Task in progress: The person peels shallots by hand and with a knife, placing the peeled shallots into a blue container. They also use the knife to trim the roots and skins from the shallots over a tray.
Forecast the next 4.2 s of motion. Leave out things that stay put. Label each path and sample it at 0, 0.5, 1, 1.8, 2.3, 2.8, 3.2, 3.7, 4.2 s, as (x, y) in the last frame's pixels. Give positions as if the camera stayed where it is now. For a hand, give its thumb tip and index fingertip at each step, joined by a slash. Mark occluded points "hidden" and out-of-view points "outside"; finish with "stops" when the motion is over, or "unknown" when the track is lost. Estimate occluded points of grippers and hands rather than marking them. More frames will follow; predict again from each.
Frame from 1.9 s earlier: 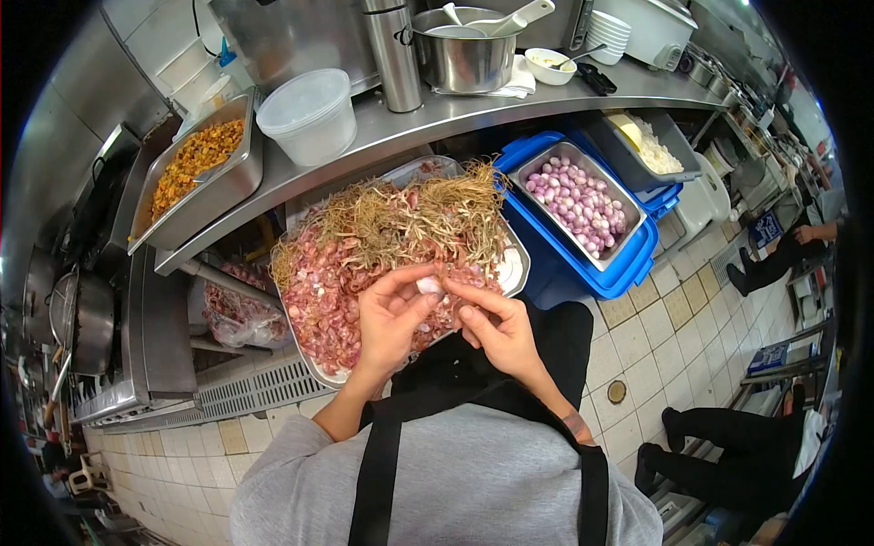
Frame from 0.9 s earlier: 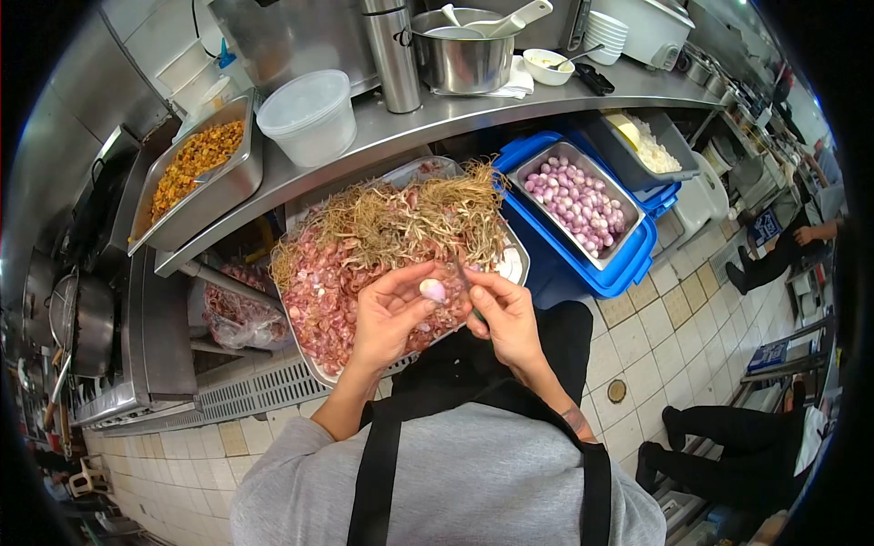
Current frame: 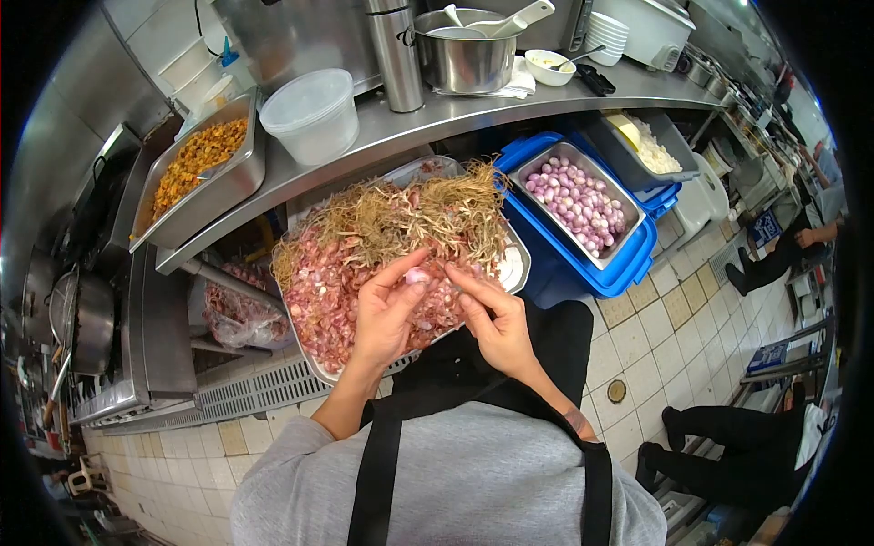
paring knife with green handle: (455, 287) (444, 298) (478, 279) (549, 300) (581, 311) (645, 391) (626, 404) (604, 364) (609, 343)
pale purple shallot: (417, 277) (418, 288) (425, 283) (433, 285) (541, 282) (622, 382) (602, 405) (576, 328) hidden
left hand: (425, 286)/(424, 253) (432, 300)/(432, 268) (430, 298)/(423, 259) (434, 287)/(431, 270) (545, 288)/(542, 275) (618, 388)/(628, 380) (595, 410)/(609, 404) (569, 335)/(581, 327) (593, 181)/(594, 159)
right hand: (463, 300)/(454, 272) (455, 312)/(444, 284) (480, 284)/(469, 259) (486, 292)/(479, 267) (579, 329)/(588, 305) (639, 401)/(655, 384) (618, 415)/(631, 398) (601, 379)/(608, 362) (608, 353)/(609, 340)

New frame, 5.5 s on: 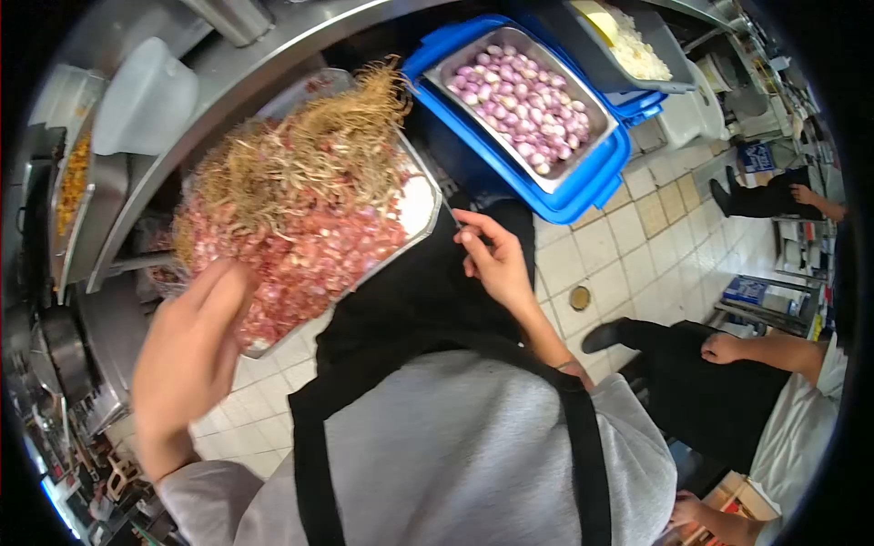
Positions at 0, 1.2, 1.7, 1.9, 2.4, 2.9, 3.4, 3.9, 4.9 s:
paring knife with green handle: (457, 225) (393, 239) (306, 257) (295, 254) (304, 255) (303, 260) (305, 251) (320, 239) (288, 255)
small reddish shallot: hidden (280, 195) (257, 242) (272, 247) (277, 242) (280, 246) (287, 241) (274, 234) (275, 244)
left hand: (230, 328)/(238, 299) (288, 206)/(292, 183) (253, 237)/(254, 237) (261, 241)/(265, 238) (272, 251)/(275, 236) (279, 255)/(274, 242) (288, 250)/(281, 236) (280, 238)/(273, 225) (264, 244)/(269, 225)
right hand: (465, 237)/(457, 218) (398, 253)/(389, 235) (317, 266)/(304, 254) (299, 260)/(288, 249) (300, 247)/(287, 238) (294, 252)/(286, 240) (295, 242)/(292, 238) (311, 226)/(307, 224) (296, 268)/(279, 225)

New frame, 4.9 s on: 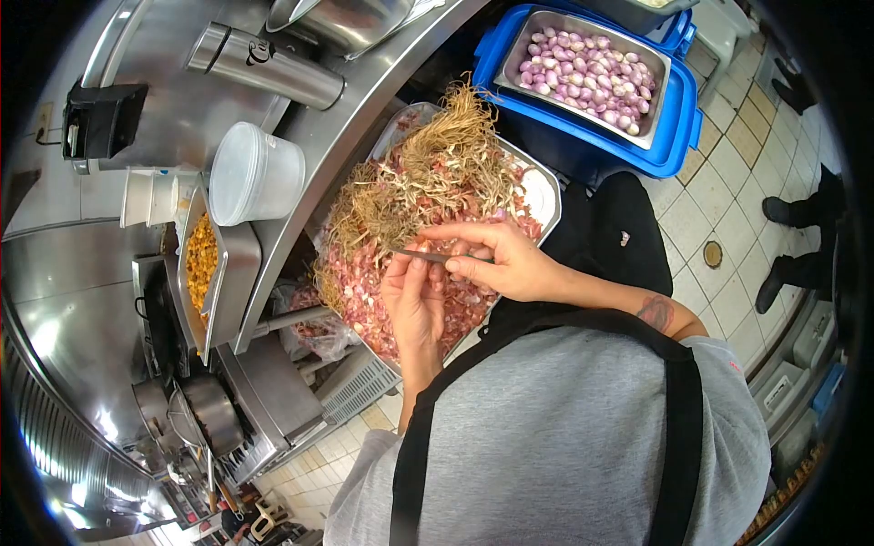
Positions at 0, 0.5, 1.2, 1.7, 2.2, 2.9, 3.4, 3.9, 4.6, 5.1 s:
paring knife with green handle: (442, 258) (437, 258) (460, 247) (448, 260) (458, 249) (441, 271) (466, 233) (441, 267) (473, 242) (449, 270)
left hand: (416, 258)/(416, 241) (424, 264)/(419, 250) (433, 260)/(421, 233) (422, 260)/(406, 235) (422, 266)/(404, 239) (424, 272)/(412, 252) (416, 266)/(404, 242) (427, 273)/(408, 250) (427, 275)/(410, 249) (420, 276)/(402, 258)
right hand: (453, 267)/(427, 235) (452, 267)/(432, 248) (455, 252)/(437, 245) (460, 270)/(433, 243) (461, 257)/(435, 246) (462, 280)/(433, 261) (464, 242)/(442, 223) (463, 279)/(436, 261) (470, 238)/(446, 226) (465, 280)/(435, 259)

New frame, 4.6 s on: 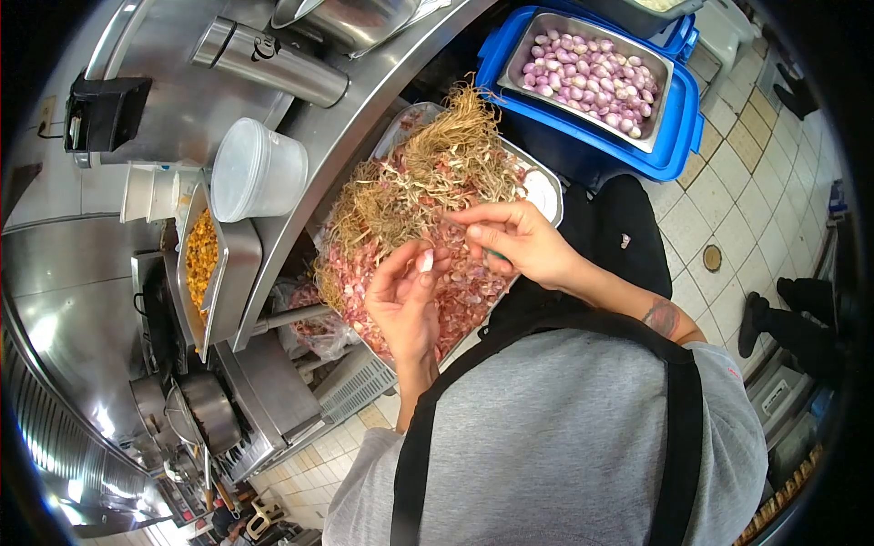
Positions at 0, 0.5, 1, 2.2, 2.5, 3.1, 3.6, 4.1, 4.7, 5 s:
paring knife with green handle: (477, 242) (453, 269) (450, 268) (462, 245) (452, 268) (450, 267) (472, 230) (452, 266) stops
left hand: (430, 274)/(413, 247) (423, 275)/(405, 256) (430, 275)/(413, 257) (409, 266)/(395, 242) (435, 273)/(414, 251) (434, 273)/(418, 258) (426, 265)/(412, 239) (431, 268)/(416, 246) (433, 276)/(418, 252) (432, 275)/(415, 248)
right hand: (473, 237)/(449, 225) (468, 279)/(438, 257) (466, 275)/(438, 261) (473, 255)/(447, 230) (466, 278)/(437, 253) (466, 275)/(438, 257) (475, 237)/(451, 218) (465, 274)/(436, 249) (466, 279)/(438, 259) (466, 277)/(442, 257)

